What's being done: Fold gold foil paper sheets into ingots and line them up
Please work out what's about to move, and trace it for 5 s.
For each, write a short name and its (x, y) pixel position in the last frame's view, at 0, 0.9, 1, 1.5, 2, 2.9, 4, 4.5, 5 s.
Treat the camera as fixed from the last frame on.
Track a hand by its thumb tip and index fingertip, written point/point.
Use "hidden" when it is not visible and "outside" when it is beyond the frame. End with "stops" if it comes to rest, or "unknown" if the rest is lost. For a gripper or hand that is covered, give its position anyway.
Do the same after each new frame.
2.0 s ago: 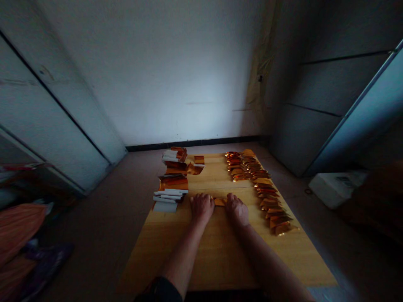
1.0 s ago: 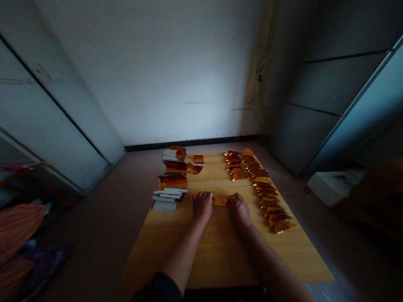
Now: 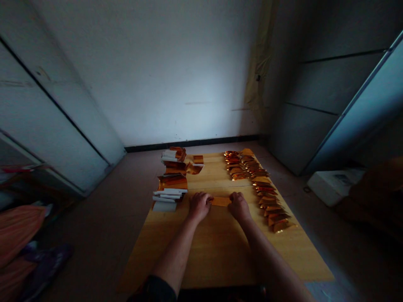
right hand: (234, 205)/(229, 200) (233, 205)/(230, 203) (233, 206)/(229, 204) (232, 208)/(228, 209) (226, 212)/(224, 207) (224, 219)/(224, 212) (229, 204)/(227, 202) (228, 198)/(230, 200) (228, 199)/(231, 199)

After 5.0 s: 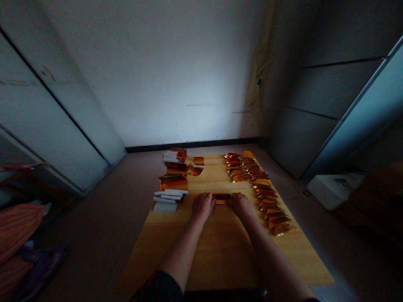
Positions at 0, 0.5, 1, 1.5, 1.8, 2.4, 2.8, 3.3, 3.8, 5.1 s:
left hand: (214, 199)/(211, 200) (213, 200)/(212, 199) (214, 202)/(216, 204) (211, 204)/(215, 204) (209, 204)/(215, 205) (217, 203)/(214, 203) (209, 203)/(210, 202) (206, 201)/(211, 199) (207, 205)/(212, 206) (206, 206)/(214, 204)

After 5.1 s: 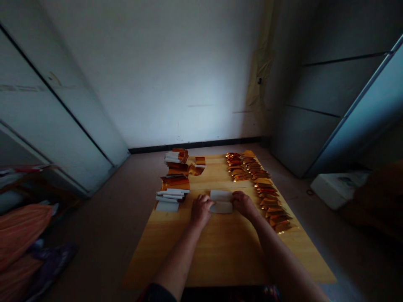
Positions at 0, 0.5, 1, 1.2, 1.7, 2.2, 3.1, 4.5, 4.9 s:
left hand: (207, 205)/(215, 204) (213, 204)/(215, 206) (214, 205)/(218, 204) (213, 204)/(215, 201) (216, 205)/(220, 204) (216, 205)/(217, 204) (217, 211)/(221, 206) (216, 217)/(219, 208) (215, 212)/(220, 209)
right hand: (234, 202)/(229, 201) (227, 197)/(227, 192) (225, 201)/(223, 201) (224, 203)/(222, 202) (224, 204)/(223, 204) (229, 211)/(226, 211) (229, 214)/(224, 213) (222, 215)/(225, 210) (223, 214)/(223, 208)

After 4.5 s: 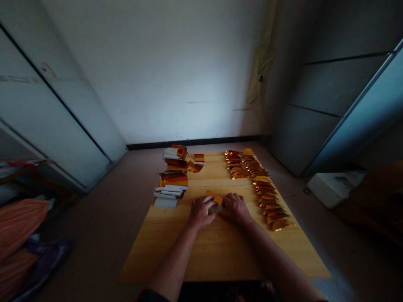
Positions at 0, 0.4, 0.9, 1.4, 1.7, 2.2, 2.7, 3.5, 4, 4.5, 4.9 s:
right hand: (220, 212)/(223, 207) (221, 211)/(222, 205) (221, 205)/(221, 207) (220, 204)/(222, 206) (221, 204)/(222, 205) (221, 204)/(222, 204) (224, 204)/(220, 206) (220, 211)/(216, 212) (218, 213)/(216, 211) (219, 210)/(215, 209) (218, 206)/(215, 206)

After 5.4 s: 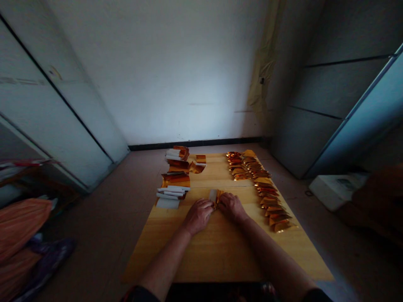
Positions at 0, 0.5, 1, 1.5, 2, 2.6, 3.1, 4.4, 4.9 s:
left hand: (210, 211)/(217, 211) (207, 215)/(217, 208) (208, 216)/(218, 209) (210, 216)/(218, 211) (214, 208)/(214, 210) (210, 203)/(213, 203) (212, 207)/(213, 207) (211, 209)/(215, 206) (211, 212)/(216, 208)
right hand: (219, 203)/(219, 204) (218, 202)/(220, 203) (219, 202)/(220, 203) (222, 202)/(220, 203) (222, 200)/(220, 201) (217, 212)/(214, 215) (222, 208)/(221, 210) (224, 204)/(223, 206) (223, 199)/(223, 201)

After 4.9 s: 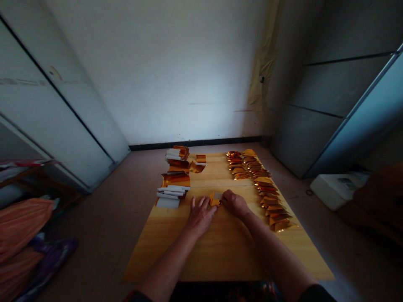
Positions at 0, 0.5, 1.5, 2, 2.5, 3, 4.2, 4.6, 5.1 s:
right hand: (223, 199)/(224, 200) (222, 198)/(225, 200) (226, 199)/(224, 199) (220, 213)/(217, 215) (220, 210)/(220, 211) (220, 209)/(216, 210) (218, 204)/(218, 205) (220, 205)/(219, 205) (223, 204)/(219, 203)

